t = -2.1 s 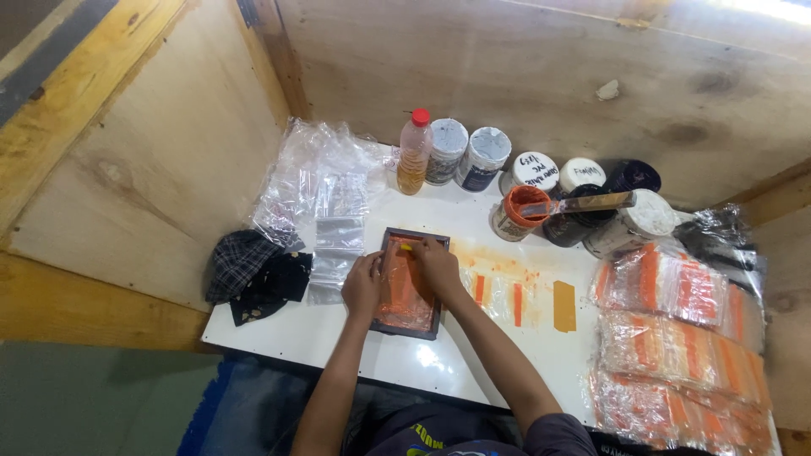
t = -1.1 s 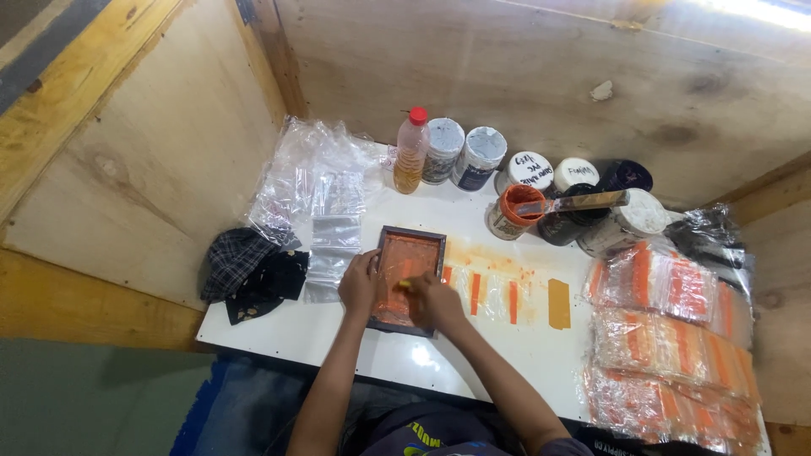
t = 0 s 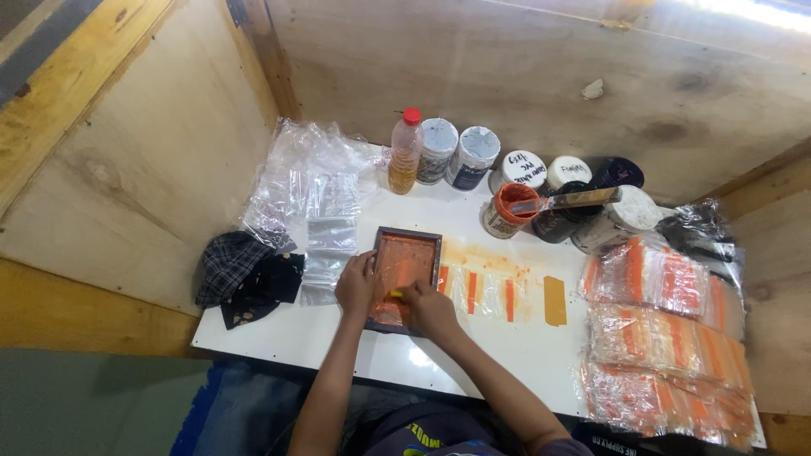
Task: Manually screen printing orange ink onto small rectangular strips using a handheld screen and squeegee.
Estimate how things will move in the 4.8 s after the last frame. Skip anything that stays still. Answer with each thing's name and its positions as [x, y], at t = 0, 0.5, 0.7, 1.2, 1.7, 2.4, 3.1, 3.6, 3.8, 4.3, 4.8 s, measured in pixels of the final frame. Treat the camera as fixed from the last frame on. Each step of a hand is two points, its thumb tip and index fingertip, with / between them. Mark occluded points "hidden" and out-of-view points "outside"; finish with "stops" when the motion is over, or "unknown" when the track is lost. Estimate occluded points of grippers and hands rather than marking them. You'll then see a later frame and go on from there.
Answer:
small yellow squeegee: [397, 294] [403, 248] [396, 266] [397, 289] [407, 251] [390, 292] [381, 290] [415, 300] [414, 250] [393, 281] [402, 259]
left hand: [371, 261]/[376, 253] [371, 261]/[375, 254] [371, 261]/[376, 254] [371, 261]/[376, 254] [375, 273]/[380, 243] [359, 303]/[376, 258] [364, 306]/[375, 256] [363, 303]/[376, 254] [361, 300]/[375, 254] [358, 283]/[375, 242] [364, 273]/[375, 241]
right hand: [398, 303]/[399, 294] [404, 257]/[405, 247] [396, 276]/[396, 266] [401, 296]/[394, 289] [405, 256]/[409, 247] [397, 302]/[393, 291] [384, 300]/[381, 291] [418, 302]/[413, 298] [422, 254]/[419, 249] [395, 290]/[391, 279] [412, 270]/[409, 262]

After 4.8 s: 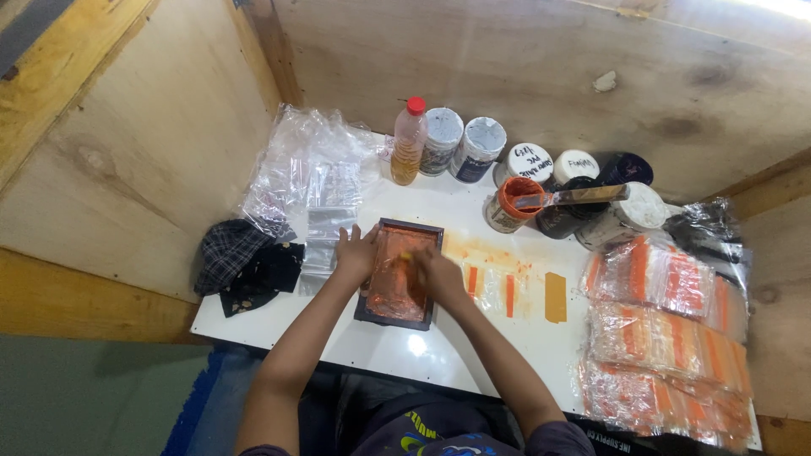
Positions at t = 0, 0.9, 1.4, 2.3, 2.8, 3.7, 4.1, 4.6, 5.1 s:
small yellow squeegee: [407, 256] [394, 297] [407, 239] [401, 236] [388, 286] [404, 262] [390, 297] [397, 245] [384, 298]
left hand: [368, 269]/[379, 236] [362, 270]/[379, 234] [361, 269]/[379, 234] [359, 283]/[380, 235] [361, 288]/[380, 236] [361, 284]/[382, 236] [361, 290]/[381, 237] [363, 282]/[384, 237] [374, 276]/[384, 236]
right hand: [417, 266]/[413, 259] [397, 308]/[397, 294] [408, 246]/[410, 237] [404, 244]/[405, 236] [393, 299]/[387, 284] [407, 274]/[406, 261] [394, 304]/[393, 295] [406, 255]/[399, 243] [393, 309]/[387, 294]

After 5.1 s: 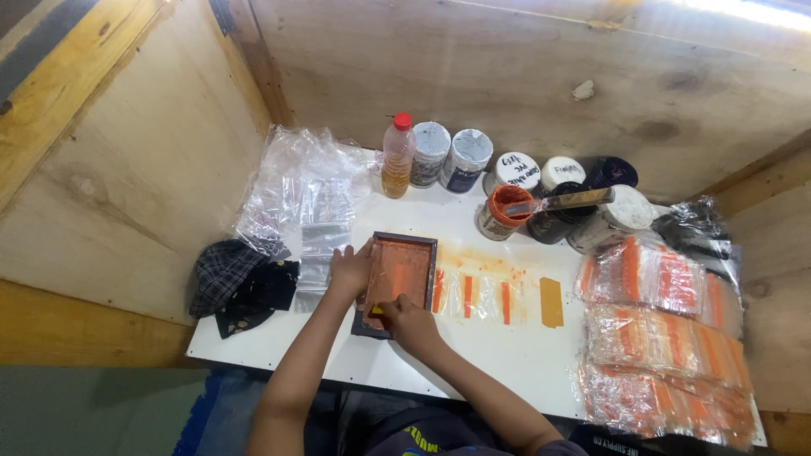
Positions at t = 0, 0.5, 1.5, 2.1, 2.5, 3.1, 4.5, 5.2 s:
small yellow squeegee: [378, 309] [390, 251] [394, 259] [383, 292] [391, 283] [395, 290] [386, 309] [404, 284]
left hand: [367, 288]/[375, 248] [364, 291]/[374, 247] [357, 292]/[375, 248] [357, 295]/[375, 248] stops
right hand: [387, 320]/[380, 306] [396, 259]/[391, 251] [400, 265]/[399, 258] [387, 302]/[382, 289] [396, 298]/[391, 287] [398, 301]/[394, 288] [392, 320]/[388, 307] [408, 294]/[407, 282]

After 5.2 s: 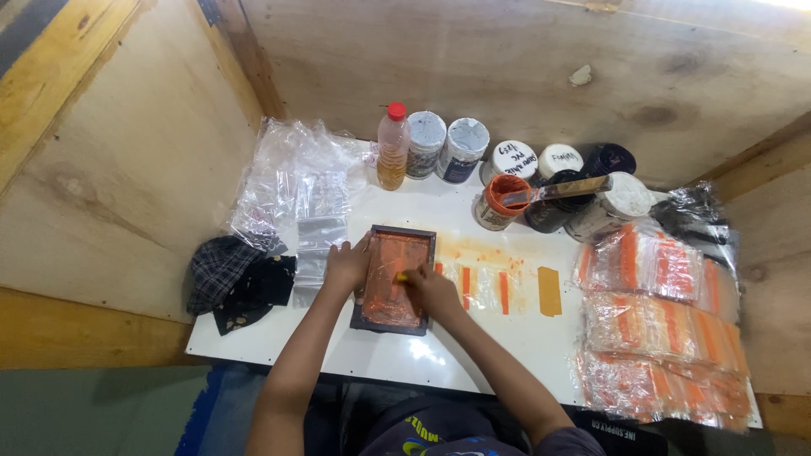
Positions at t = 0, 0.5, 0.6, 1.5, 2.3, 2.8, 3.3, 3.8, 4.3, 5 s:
small yellow squeegee: [402, 276] [402, 273] [403, 250] [396, 297] [388, 263] [397, 282] [404, 246] [393, 300] [394, 246] [400, 272]
left hand: [354, 294]/[371, 241] [353, 299]/[370, 253] [355, 302]/[369, 259] [352, 312]/[374, 265] [353, 312]/[374, 263] [357, 301]/[374, 264] [354, 302]/[376, 264] [362, 304]/[374, 265] [365, 302]/[373, 263] [358, 291]/[375, 263]
right hand: [405, 287]/[404, 275] [408, 290]/[405, 272] [405, 260]/[406, 248] [394, 308]/[393, 295] [398, 277]/[392, 261] [400, 296]/[398, 287] [406, 255]/[407, 245] [396, 312]/[395, 299] [397, 254]/[400, 246] [403, 287]/[401, 274]

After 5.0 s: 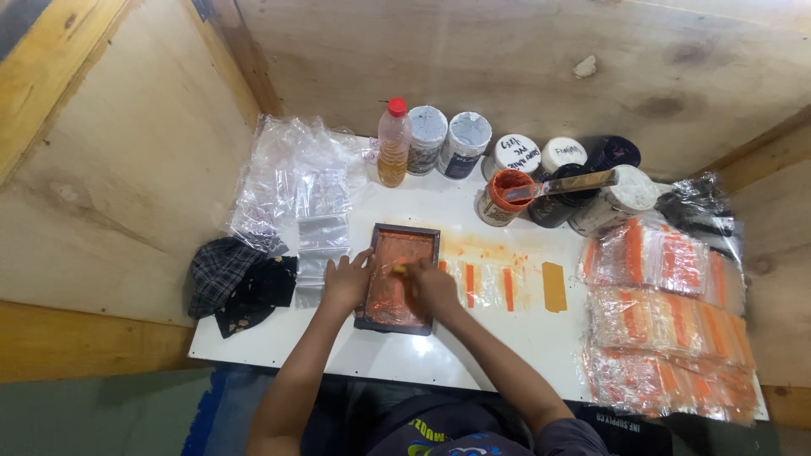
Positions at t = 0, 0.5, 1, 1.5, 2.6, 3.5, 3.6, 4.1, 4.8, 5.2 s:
small yellow squeegee: [399, 269] [406, 265] [404, 280] [393, 270] [403, 275] [392, 241] [389, 251] [391, 289] [398, 289] [410, 259]
right hand: [402, 284]/[399, 271] [412, 275]/[411, 264] [405, 289]/[403, 282] [398, 280]/[395, 266] [403, 284]/[402, 275] [397, 249]/[395, 241] [393, 261]/[393, 253] [391, 296]/[389, 288] [398, 295]/[393, 291] [419, 270]/[417, 262]

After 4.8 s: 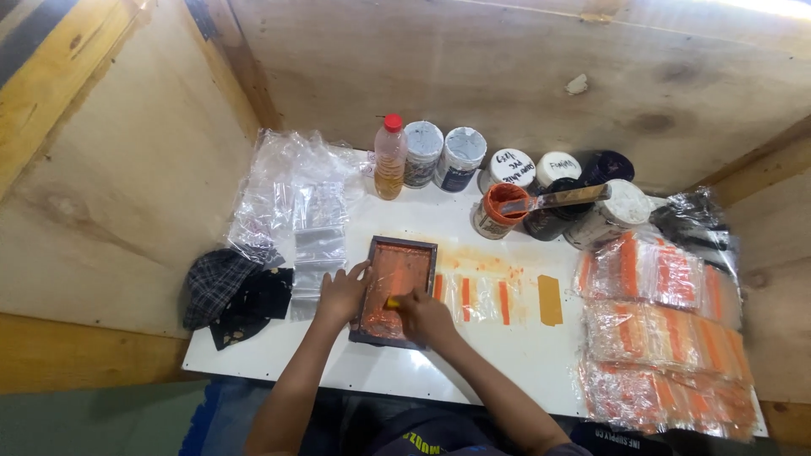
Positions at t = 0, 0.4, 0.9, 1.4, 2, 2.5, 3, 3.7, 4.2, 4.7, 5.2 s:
small yellow squeegee: [393, 303] [406, 273] [398, 271] [390, 304] [387, 286] [397, 283] [397, 239] stops
left hand: [348, 317]/[369, 273] [348, 309]/[368, 273] [353, 311]/[369, 272] [353, 313]/[369, 273] [349, 320]/[371, 271] [345, 314]/[357, 275] [346, 327]/[340, 286] [363, 298]/[357, 284] [372, 283]/[363, 276] stops
right hand: [393, 309]/[389, 305] [415, 283]/[413, 276] [403, 279]/[400, 270] [391, 311]/[386, 305] [389, 294]/[386, 284] [402, 291]/[398, 282] [401, 243]/[400, 237] [442, 256]/[444, 231] [547, 283]/[544, 267] [531, 286]/[531, 277] [521, 280]/[522, 281]

